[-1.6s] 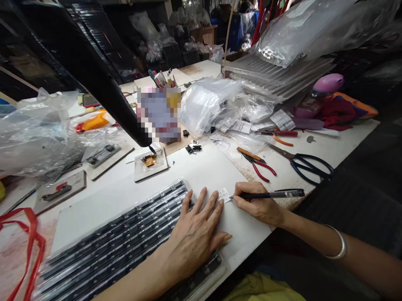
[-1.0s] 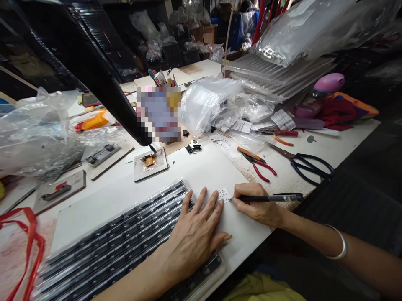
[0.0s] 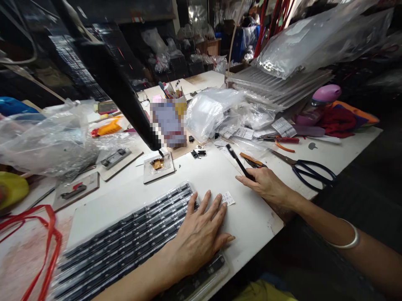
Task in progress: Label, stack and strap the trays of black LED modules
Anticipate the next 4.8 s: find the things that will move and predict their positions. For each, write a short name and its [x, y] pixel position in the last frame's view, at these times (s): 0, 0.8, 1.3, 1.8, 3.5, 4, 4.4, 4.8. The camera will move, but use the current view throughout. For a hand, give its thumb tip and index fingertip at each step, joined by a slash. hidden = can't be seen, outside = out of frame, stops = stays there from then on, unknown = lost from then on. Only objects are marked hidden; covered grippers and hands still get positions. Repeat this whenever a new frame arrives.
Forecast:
small white label: [228, 199] [230, 199] [233, 216] [242, 218] hidden [352, 300] [394, 254] outside
clear tray of black LED modules: [138, 251] [138, 251] [170, 243] hidden [172, 240] [255, 257] [291, 245] [356, 225]
left hand: [232, 238]/[229, 207] [118, 297]/[113, 266] outside unknown
right hand: [237, 178]/[254, 184] [231, 190]/[234, 195] [231, 210]/[232, 212] [240, 206]/[244, 206] [227, 203]/[210, 188] [344, 269]/[315, 244] [375, 216]/[353, 214] [384, 185]/[382, 183]

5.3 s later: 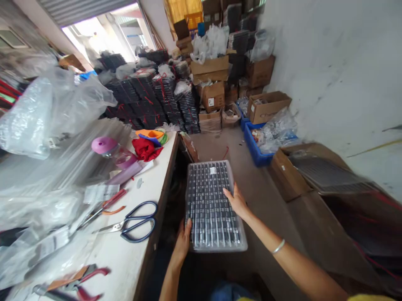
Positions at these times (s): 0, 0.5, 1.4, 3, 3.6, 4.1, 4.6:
small white label: [213, 171] [214, 181] [234, 208] [217, 170] stops
clear tray of black LED modules: [213, 205] [215, 207] [226, 236] [216, 205] stops
left hand: [189, 217]/[190, 213] [190, 222]/[184, 216] outside/[131, 285] [196, 189]/[200, 190] [197, 188]/[200, 187] unknown

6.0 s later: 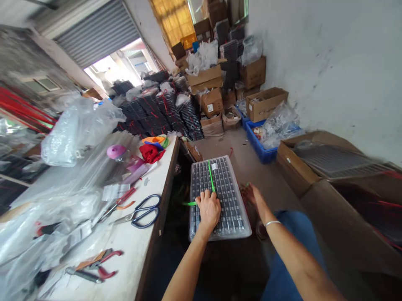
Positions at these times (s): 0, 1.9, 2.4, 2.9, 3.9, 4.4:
green plastic strap: [212, 188] [213, 206] [214, 204] [213, 193] [219, 193] [218, 192]
left hand: [213, 199]/[216, 200] [214, 193]/[218, 197] [218, 215]/[222, 210] [216, 205]/[218, 198] [224, 208]/[230, 211] [225, 208]/[230, 213]
right hand: [244, 177]/[241, 178] [206, 252]/[203, 237] unknown

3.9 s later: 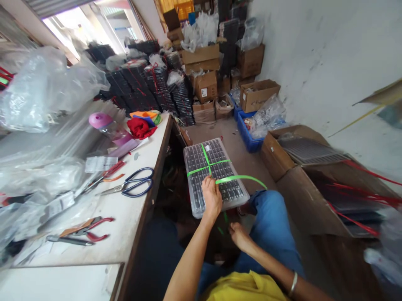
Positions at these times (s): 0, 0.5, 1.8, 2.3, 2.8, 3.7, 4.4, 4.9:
left hand: [215, 182]/[220, 185] [216, 182]/[220, 186] [214, 176]/[217, 168] [214, 164]/[212, 162] [218, 163]/[215, 158] [208, 164]/[210, 170] [213, 182]/[215, 187] [221, 199]/[213, 209]
right hand: [226, 227]/[229, 233] [226, 225]/[226, 228] [219, 223]/[220, 239] [242, 215]/[234, 213] [227, 251]/[219, 242] [226, 271]/[213, 263] [217, 240]/[204, 235] [217, 173]/[211, 166]

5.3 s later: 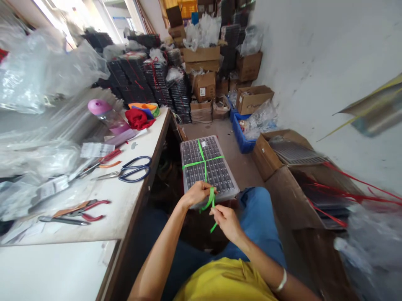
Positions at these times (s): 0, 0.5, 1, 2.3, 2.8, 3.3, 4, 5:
left hand: [216, 189]/[214, 198] [215, 198]/[220, 202] [209, 189]/[213, 196] [218, 188]/[216, 190] [215, 191]/[215, 192] [211, 194]/[217, 196] [209, 194]/[217, 194] [213, 196]/[215, 198]
right hand: [211, 206]/[210, 216] [219, 205]/[217, 202] [216, 206]/[214, 212] [237, 204]/[232, 205] [218, 206]/[211, 205] [220, 194]/[216, 194] [216, 198]/[213, 195] [214, 195]/[217, 198]

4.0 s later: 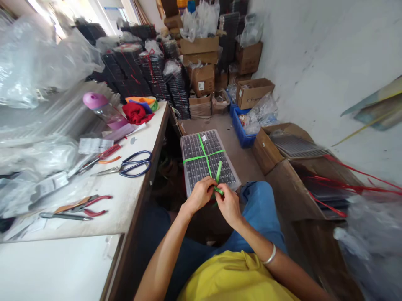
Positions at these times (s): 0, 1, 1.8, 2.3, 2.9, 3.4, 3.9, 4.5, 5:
left hand: [211, 188]/[219, 188] [215, 190]/[216, 192] [207, 192]/[209, 197] [219, 192]/[219, 192] [209, 197]/[207, 196] [216, 193]/[215, 197] [219, 196]/[218, 197] [219, 186]/[219, 193] [216, 186]/[216, 180]
right hand: [217, 192]/[215, 189] [216, 188]/[219, 191] [221, 202]/[220, 205] [223, 209]/[220, 214] [230, 202]/[223, 198] [220, 191]/[216, 194] [222, 192]/[218, 194] [230, 184]/[223, 179] [219, 191]/[218, 191]

